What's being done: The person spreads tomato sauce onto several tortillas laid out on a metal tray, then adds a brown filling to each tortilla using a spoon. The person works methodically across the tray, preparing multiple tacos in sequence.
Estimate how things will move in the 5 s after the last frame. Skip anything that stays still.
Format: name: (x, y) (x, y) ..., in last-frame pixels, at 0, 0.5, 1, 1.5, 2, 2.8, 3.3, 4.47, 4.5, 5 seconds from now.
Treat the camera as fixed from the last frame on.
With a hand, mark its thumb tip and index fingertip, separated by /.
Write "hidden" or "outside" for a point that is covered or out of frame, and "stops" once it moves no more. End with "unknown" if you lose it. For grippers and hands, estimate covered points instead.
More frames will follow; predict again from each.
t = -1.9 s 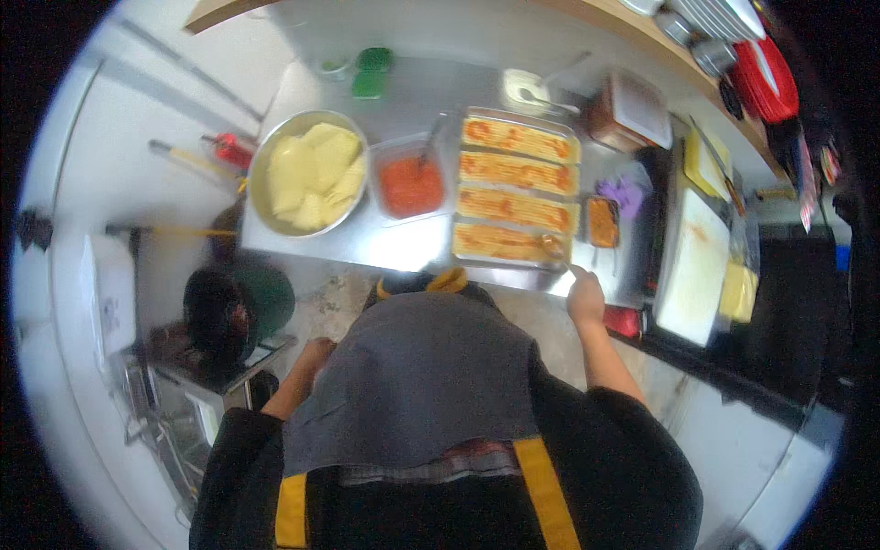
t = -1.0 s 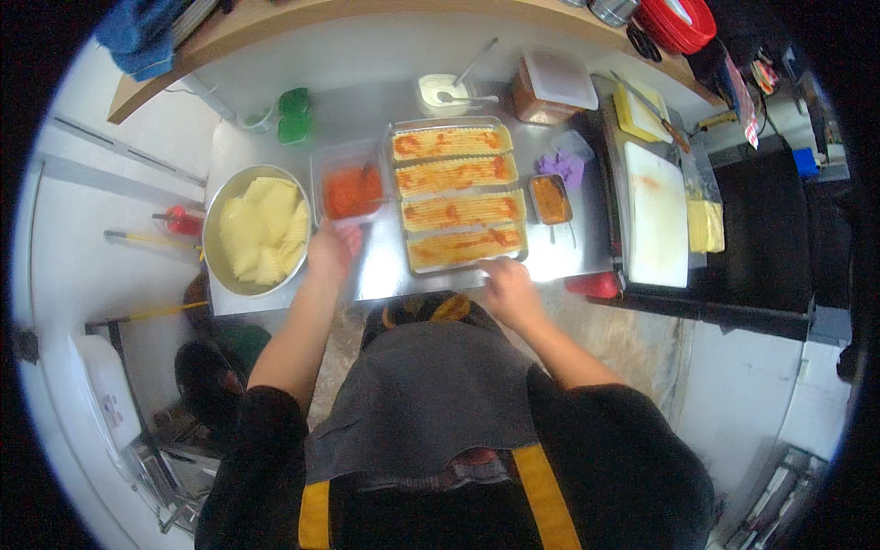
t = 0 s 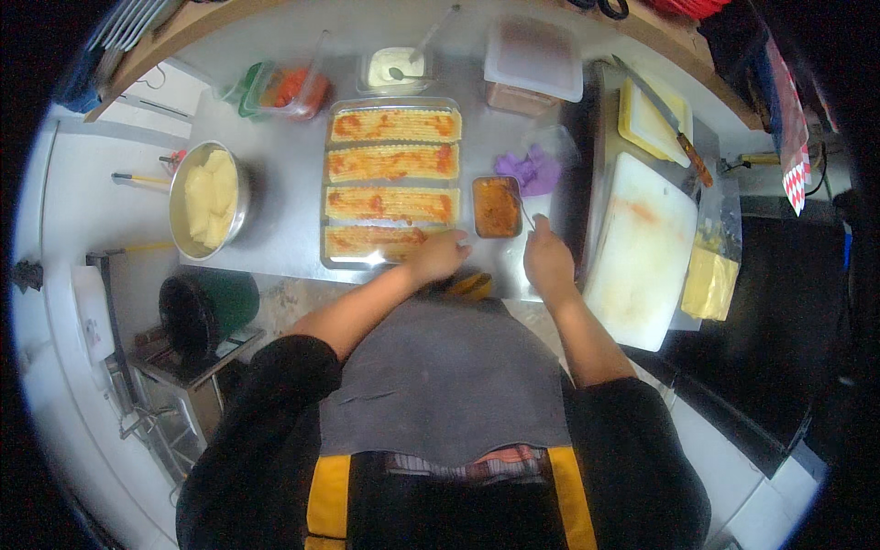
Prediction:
metal spoon: (525, 213) (509, 223) (503, 229) (499, 235) (518, 223) (409, 132) (420, 123) (411, 138) (411, 138) (430, 134)
left hand: (469, 249)/(463, 234) (476, 234)/(476, 233) (469, 227)/(470, 223) (464, 230)/(464, 227) (439, 250)/(442, 246) (378, 145)/(385, 119) (384, 135)/(384, 124) (377, 138)/(379, 135) (376, 138)/(379, 135) (392, 136)/(387, 121)
right hand: (535, 241)/(535, 225) (538, 254)/(520, 229) (525, 249)/(512, 236) (517, 237)/(509, 238) (542, 233)/(529, 230) (422, 135)/(418, 137) (439, 141)/(434, 132) (435, 166)/(420, 142) (436, 166)/(421, 143) (455, 168)/(444, 143)

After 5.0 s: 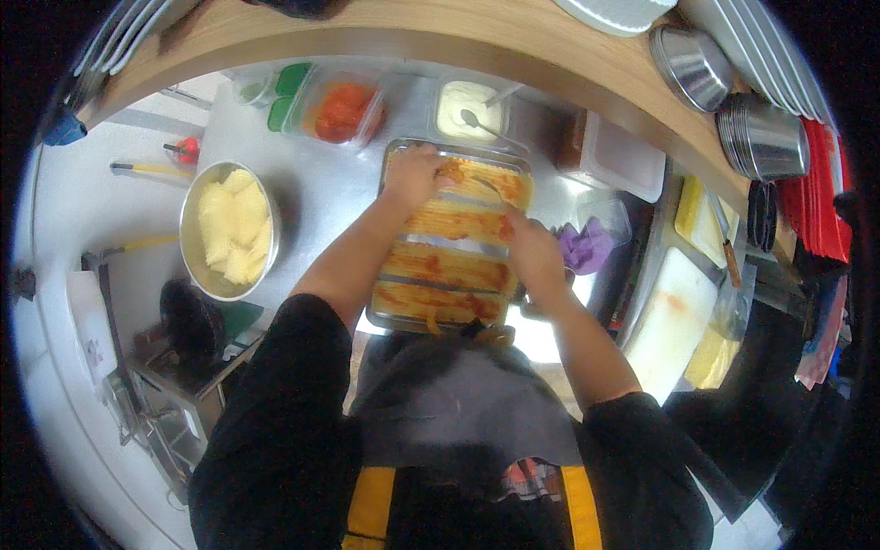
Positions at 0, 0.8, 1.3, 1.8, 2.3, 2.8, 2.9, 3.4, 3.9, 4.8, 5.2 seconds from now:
metal spoon: (496, 194) (556, 311) (543, 305) (539, 304) (546, 284) (486, 180) (489, 176) (494, 189) (480, 192) (483, 191) (492, 182)
left hand: (450, 183)/(444, 162) (483, 220)/(480, 189) (517, 310)/(526, 257) (513, 309)/(523, 258) (501, 281)/(513, 254) (458, 188)/(468, 164) (460, 188)/(468, 164) (464, 182)/(466, 178) (435, 178)/(431, 166) (446, 184)/(444, 170) (462, 186)/(461, 164)
right hand: (518, 238)/(509, 207) (561, 341)/(559, 317) (546, 338)/(546, 309) (547, 325)/(542, 309) (565, 306)/(555, 292) (499, 198)/(490, 188) (505, 197)/(497, 186) (510, 225)/(503, 196) (503, 229)/(491, 198) (504, 224)/(492, 195) (510, 222)/(499, 191)

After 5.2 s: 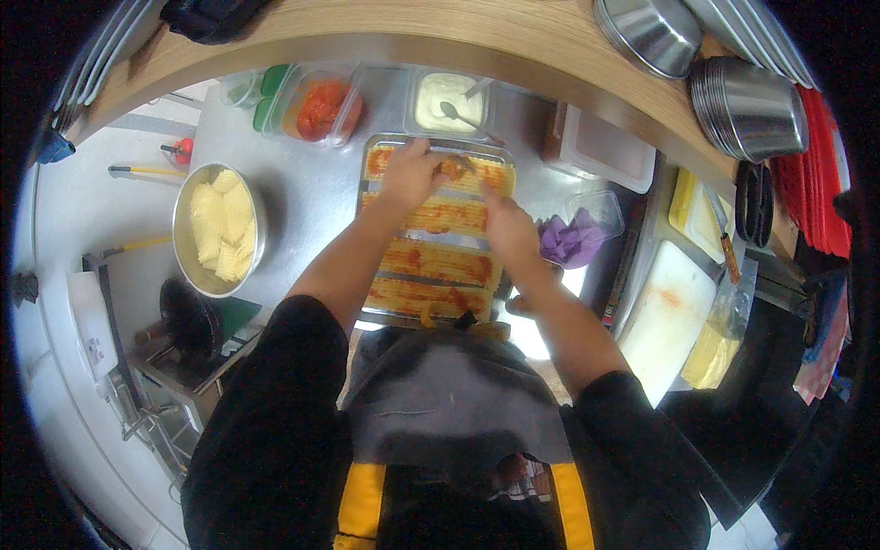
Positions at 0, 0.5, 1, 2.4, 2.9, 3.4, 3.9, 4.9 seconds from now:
metal spoon: (476, 175) (478, 177) (467, 176) (481, 182) (497, 211) (555, 321) (553, 301) (553, 300)
left hand: (446, 180)/(444, 157) (444, 183)/(443, 155) (417, 183)/(408, 155) (458, 164)/(456, 155) (474, 193)/(469, 182) (540, 292)/(541, 278) (531, 259)/(522, 247) (469, 191)/(470, 162)
right hand: (495, 215)/(484, 184) (496, 212)/(485, 183) (491, 217)/(478, 185) (489, 207)/(486, 191) (514, 245)/(502, 229) (560, 343)/(555, 323) (557, 339)/(560, 312) (553, 338)/(560, 309)

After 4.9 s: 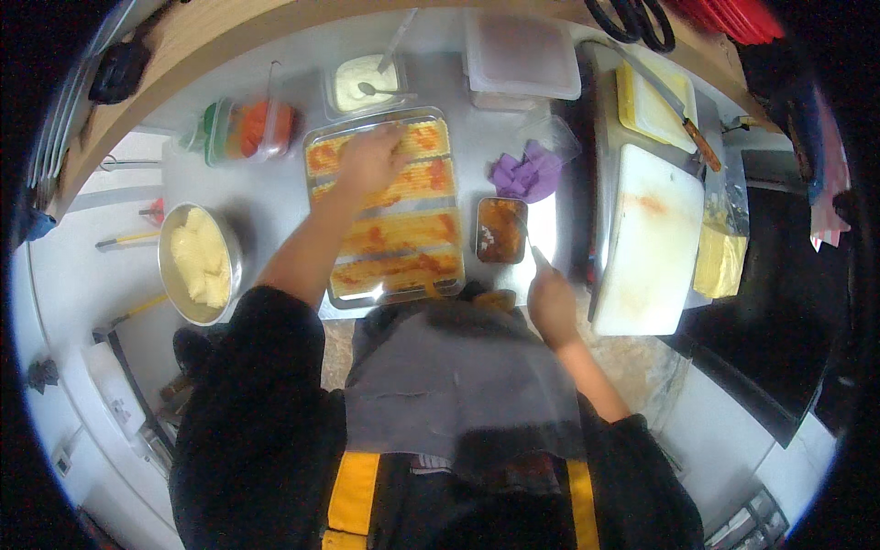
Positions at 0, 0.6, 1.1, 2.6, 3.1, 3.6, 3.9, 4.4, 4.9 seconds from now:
metal spoon: (527, 239) (505, 239) (502, 245) (398, 180) (394, 195) (393, 193) (399, 191) (417, 187) (410, 188)
left hand: (411, 157)/(404, 130) (478, 258)/(468, 216) (481, 255)/(466, 216) (363, 195)/(365, 172) (362, 199)/(363, 185) (359, 202)/(357, 183) (366, 206)/(357, 175) (378, 198)/(373, 180) (363, 201)/(362, 193)
right hand: (539, 279)/(536, 247) (515, 268)/(513, 235) (519, 277)/(510, 255) (415, 185)/(408, 182) (426, 224)/(405, 195) (422, 219)/(407, 195) (431, 221)/(417, 196) (443, 220)/(433, 192) (439, 222)/(422, 193)

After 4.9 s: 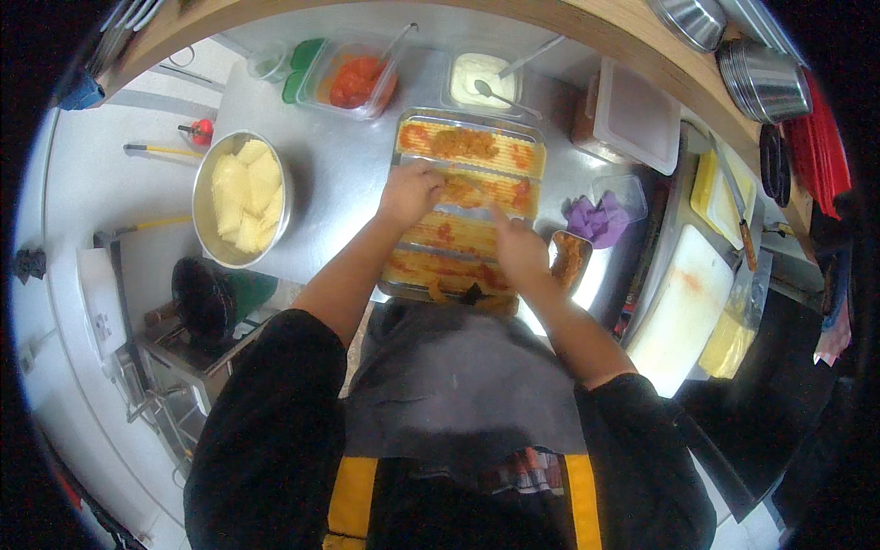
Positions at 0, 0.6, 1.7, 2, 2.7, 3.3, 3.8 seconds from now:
metal spoon: (488, 197) (490, 192) (499, 196) (513, 192) (525, 211) (495, 195) (486, 201)
left hand: (438, 193)/(440, 185) (450, 187)/(452, 177) (410, 187)/(408, 179) (278, 285)/(281, 282) (179, 303)/(174, 297) (431, 186)/(435, 170) (440, 191)/(434, 183)
right hand: (506, 238)/(498, 205) (508, 231)/(501, 201) (521, 226)/(507, 193) (535, 228)/(524, 199) (531, 251)/(532, 225) (513, 231)/(506, 205) (502, 233)/(496, 205)

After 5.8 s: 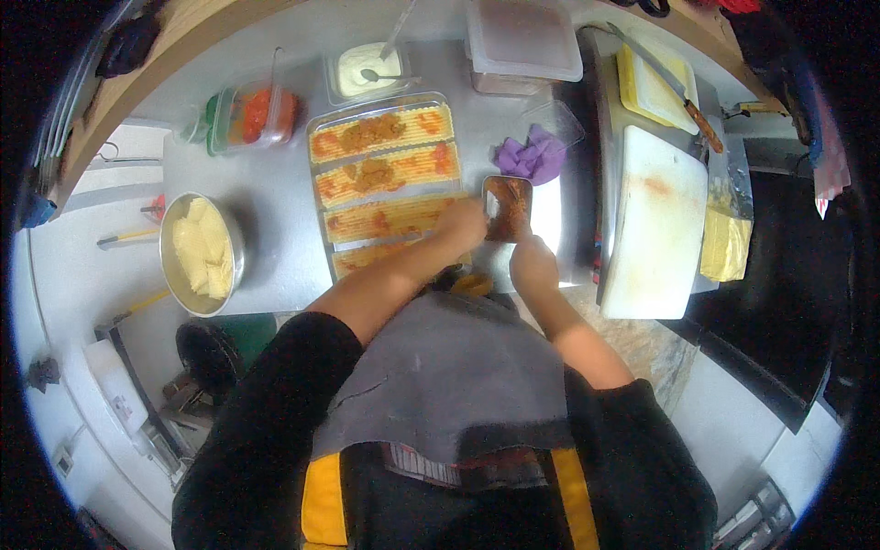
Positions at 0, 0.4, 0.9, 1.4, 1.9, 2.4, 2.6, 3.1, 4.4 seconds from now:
metal spoon: (520, 223) (503, 216) (510, 221) (428, 171) (422, 173) (425, 163) (421, 169) (427, 164) (408, 179)
left hand: (486, 220)/(477, 213) (484, 212)/(473, 210) (484, 216)/(476, 201) (404, 180)/(402, 155) (414, 175)/(408, 160) (365, 188)/(350, 161) (375, 192)/(362, 160) (373, 190)/(363, 164) (370, 176)/(366, 171)
right hand: (524, 247)/(527, 214) (505, 234)/(503, 209) (521, 245)/(512, 224) (446, 192)/(437, 179) (438, 194)/(430, 172) (449, 195)/(438, 168) (446, 195)/(430, 168) (454, 200)/(441, 171) (440, 212)/(422, 183)

